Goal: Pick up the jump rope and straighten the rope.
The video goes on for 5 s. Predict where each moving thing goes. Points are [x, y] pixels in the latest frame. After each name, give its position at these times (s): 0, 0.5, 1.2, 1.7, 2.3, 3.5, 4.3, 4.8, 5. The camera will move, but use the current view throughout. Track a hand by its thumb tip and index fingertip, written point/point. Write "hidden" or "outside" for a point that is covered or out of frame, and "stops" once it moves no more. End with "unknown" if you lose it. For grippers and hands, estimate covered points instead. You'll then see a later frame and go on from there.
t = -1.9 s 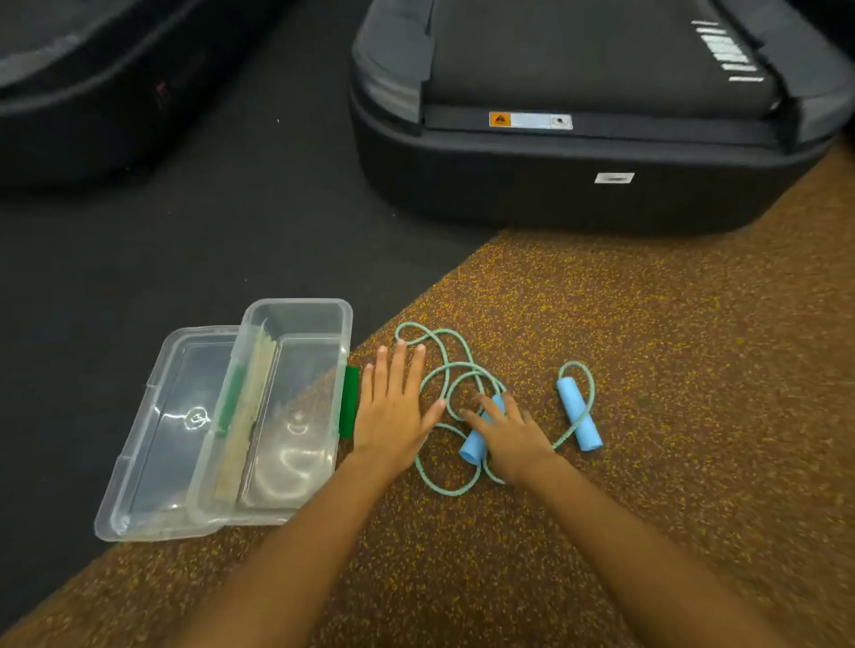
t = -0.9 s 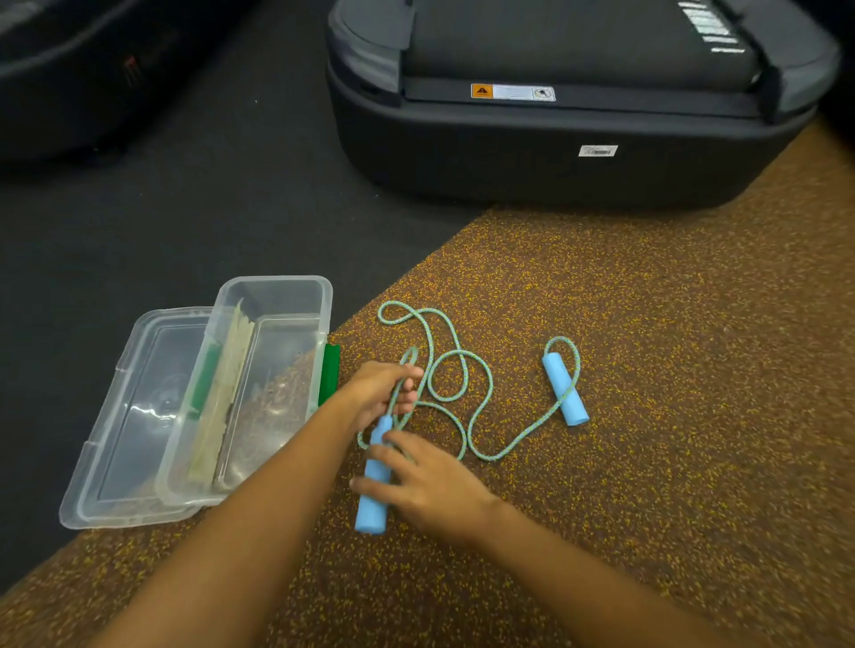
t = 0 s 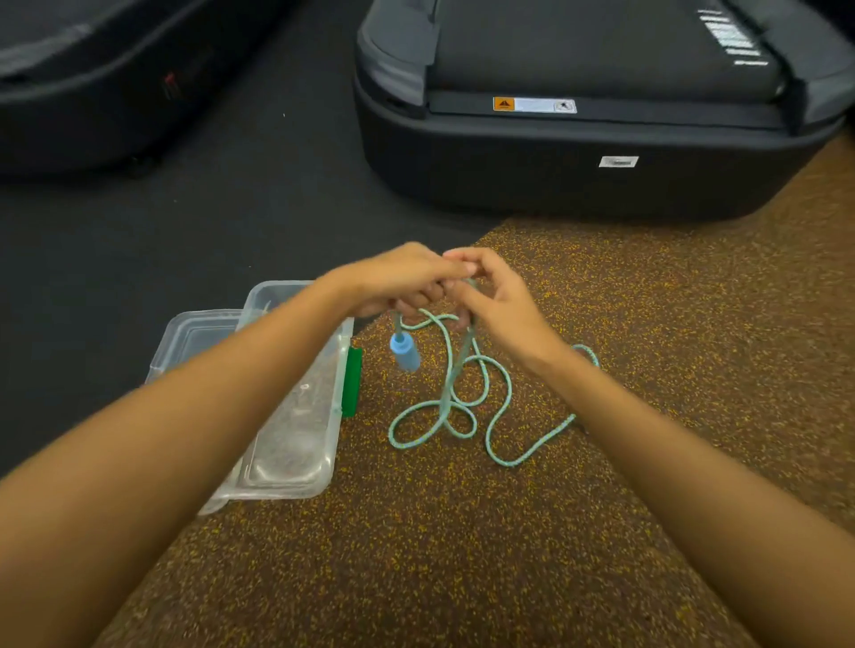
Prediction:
green jump rope with blue handles: [461, 374] [482, 354] [484, 367] [484, 350] [489, 357] [491, 351] [455, 308] [483, 317] [468, 300]
left hand: [478, 266]/[462, 292] [364, 223]/[372, 249] [479, 255]/[460, 304] [331, 225]/[331, 258] [455, 239]/[452, 257] [499, 271]/[501, 289] [377, 219]/[387, 233] [434, 193]/[467, 251] [426, 196]/[422, 238]
right hand: [443, 282]/[442, 263] [541, 273]/[537, 299] [464, 281]/[445, 301] [560, 296]/[556, 318] [483, 289]/[502, 316] [469, 269]/[478, 303] [546, 272]/[531, 302] [478, 206]/[464, 229] [484, 278]/[481, 295]

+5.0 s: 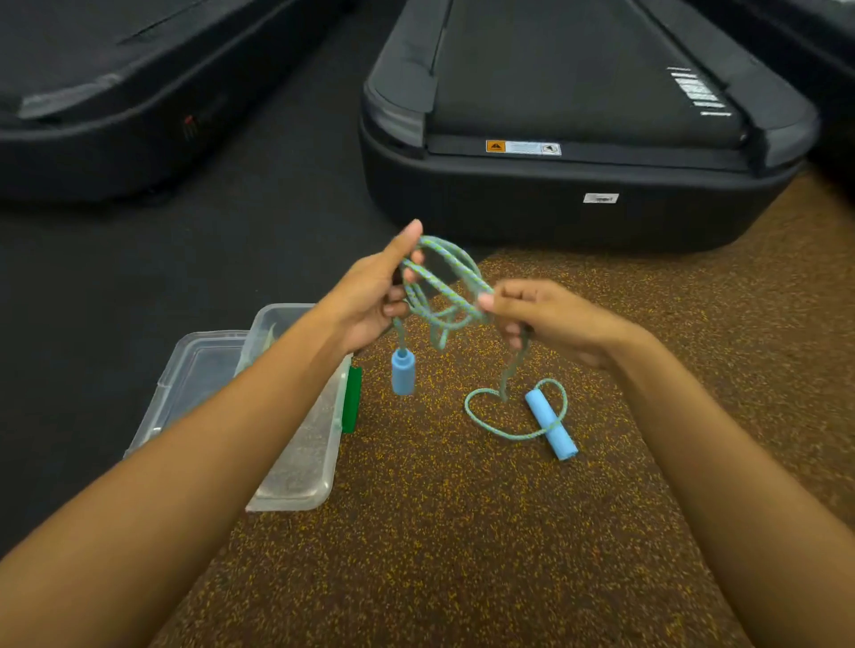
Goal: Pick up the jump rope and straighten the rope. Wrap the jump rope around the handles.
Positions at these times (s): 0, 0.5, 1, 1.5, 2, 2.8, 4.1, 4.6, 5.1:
green jump rope with blue handles: [461, 321] [448, 366] [470, 379] [509, 384] [480, 398] [496, 392] [485, 392] [468, 401] [476, 394]
left hand: [423, 228]/[420, 265] [452, 302]/[439, 334] [470, 286]/[458, 341] [438, 269]/[443, 309] [471, 274]/[459, 313] [457, 298]/[443, 328] [438, 285]/[469, 305] [391, 254]/[427, 254] [419, 287]/[455, 309]
right hand: [475, 300]/[472, 316] [499, 333]/[490, 311] [462, 330]/[450, 312] [528, 377]/[515, 377] [463, 295]/[446, 280] [532, 242]/[534, 249] [500, 296]/[488, 302] [425, 341]/[417, 352] [408, 328]/[422, 336]

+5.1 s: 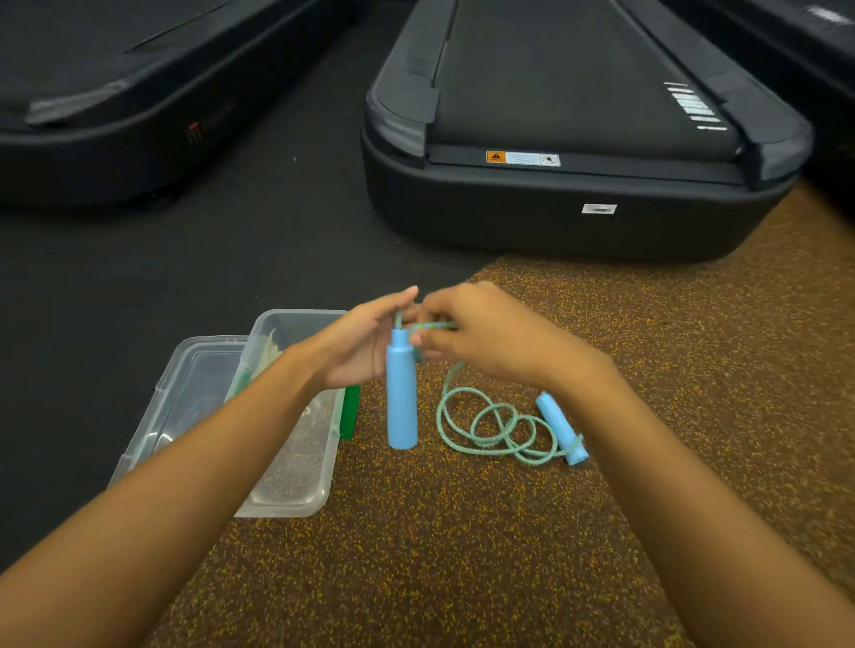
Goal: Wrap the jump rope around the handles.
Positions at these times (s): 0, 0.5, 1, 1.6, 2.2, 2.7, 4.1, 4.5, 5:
green jump rope with blue handles: [474, 401] [472, 397] [463, 392] [447, 390] [471, 396] [463, 387] [454, 387] [450, 387] [441, 356]
left hand: [419, 294]/[454, 316] [433, 253]/[504, 344] [404, 250]/[462, 274] [390, 269]/[425, 278] [423, 297]/[466, 324] [435, 281]/[495, 334] [442, 311]/[466, 316] [434, 302]/[460, 310] [353, 252]/[393, 258]
right hand: [407, 335]/[422, 343] [448, 283]/[465, 296] [436, 318]/[439, 340] [418, 390]/[433, 398] [430, 323]/[434, 324] [443, 315]/[456, 304] [436, 366]/[417, 337] [426, 372]/[427, 370] [452, 366]/[439, 383]

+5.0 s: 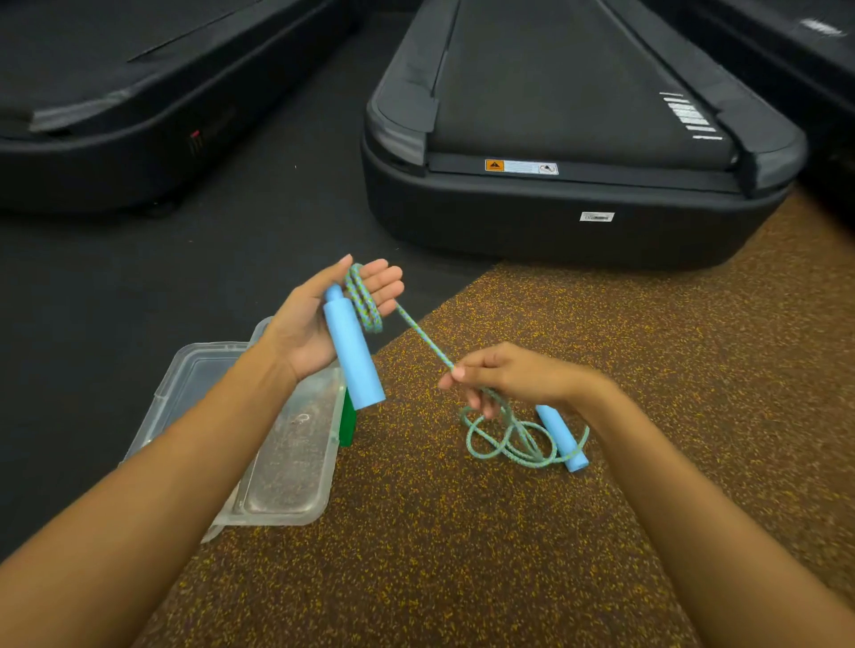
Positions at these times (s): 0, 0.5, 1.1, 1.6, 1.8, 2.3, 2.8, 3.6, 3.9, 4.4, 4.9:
green jump rope with blue handles: [441, 363] [435, 395] [456, 399] [437, 346] [423, 346] [425, 369] [451, 393] [411, 339] [395, 333] [441, 388] [427, 375]
left hand: [354, 260]/[393, 266] [372, 273]/[419, 299] [424, 272]/[510, 364] [316, 206]/[438, 253] [302, 206]/[416, 247] [340, 238]/[439, 303] [409, 261]/[501, 359] [279, 211]/[402, 247] [276, 217]/[383, 259] [390, 257]/[486, 351] [355, 237]/[486, 335]
right hand: [452, 373]/[439, 390] [405, 384]/[440, 398] [441, 304]/[454, 316] [452, 336]/[436, 347] [433, 362]/[415, 364] [413, 348]/[424, 352] [438, 327]/[454, 317] [426, 365]/[412, 378] [409, 361]/[413, 369] [419, 317]/[429, 324] [454, 307]/[458, 322]

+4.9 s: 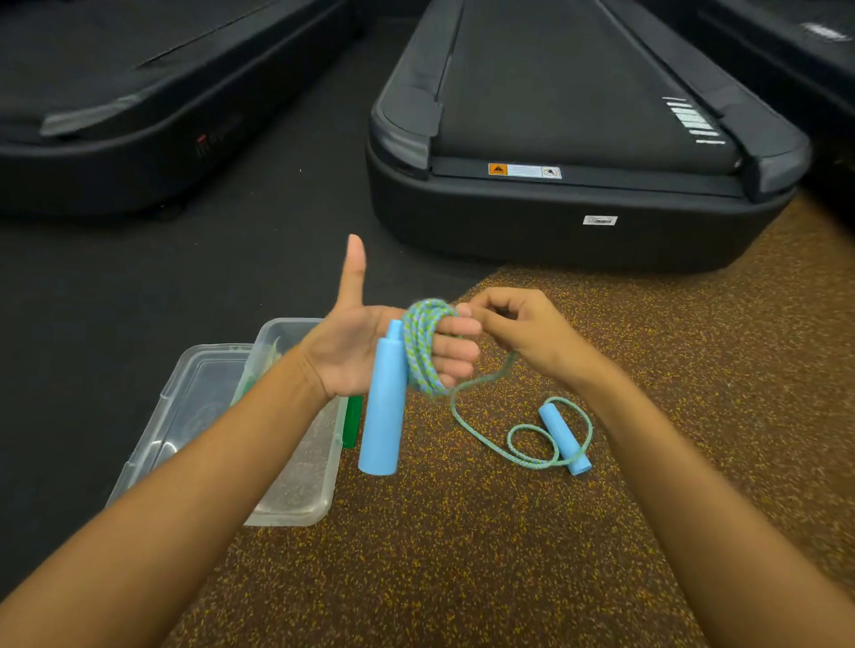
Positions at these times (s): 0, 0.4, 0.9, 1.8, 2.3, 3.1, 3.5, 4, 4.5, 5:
green jump rope with blue handles: [430, 377] [403, 328] [412, 356] [423, 378] [395, 308] [424, 372] [436, 396] [415, 342] [381, 308] [424, 381]
left hand: [360, 240]/[490, 338] [284, 225]/[416, 261] [337, 246]/[440, 316] [369, 255]/[474, 354] [282, 222]/[409, 244] [375, 255]/[467, 350] [401, 272]/[486, 384] [309, 227]/[462, 287] [268, 223]/[395, 252] [384, 255]/[470, 358]
right hand: [458, 310]/[462, 325] [436, 360]/[425, 364] [414, 355]/[425, 357] [447, 316]/[458, 332] [426, 362]/[416, 379] [429, 351]/[438, 349] [438, 334]/[452, 327] [446, 316]/[432, 337] [403, 378]/[431, 397] [426, 348]/[432, 345]

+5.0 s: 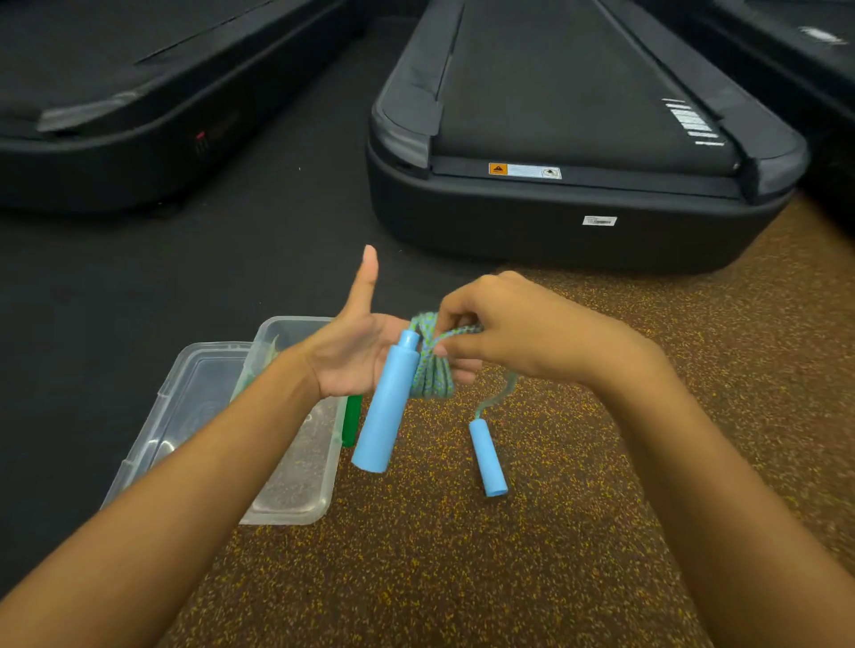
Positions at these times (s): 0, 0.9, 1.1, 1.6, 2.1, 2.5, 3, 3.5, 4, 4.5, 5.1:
green jump rope with blue handles: [425, 379] [411, 341] [423, 314] [408, 304] [422, 327] [442, 381] [429, 362] [421, 320] [407, 317] [423, 359] [441, 388]
left hand: [386, 253]/[472, 357] [335, 225]/[464, 297] [328, 207]/[461, 248] [291, 220]/[404, 242] [340, 227]/[444, 286] [432, 263]/[497, 373] [376, 232]/[499, 338] [323, 212]/[462, 262] [312, 228]/[413, 266] [407, 265]/[461, 357] [451, 292]/[476, 387]
right hand: [428, 347]/[433, 343] [451, 305]/[442, 323] [441, 326]/[431, 343] [447, 362]/[456, 375] [439, 336]/[463, 353] [449, 338]/[456, 330] [460, 289]/[467, 312] [452, 339]/[451, 362] [448, 377]/[444, 372] [446, 357]/[433, 346] [457, 357]/[445, 324]

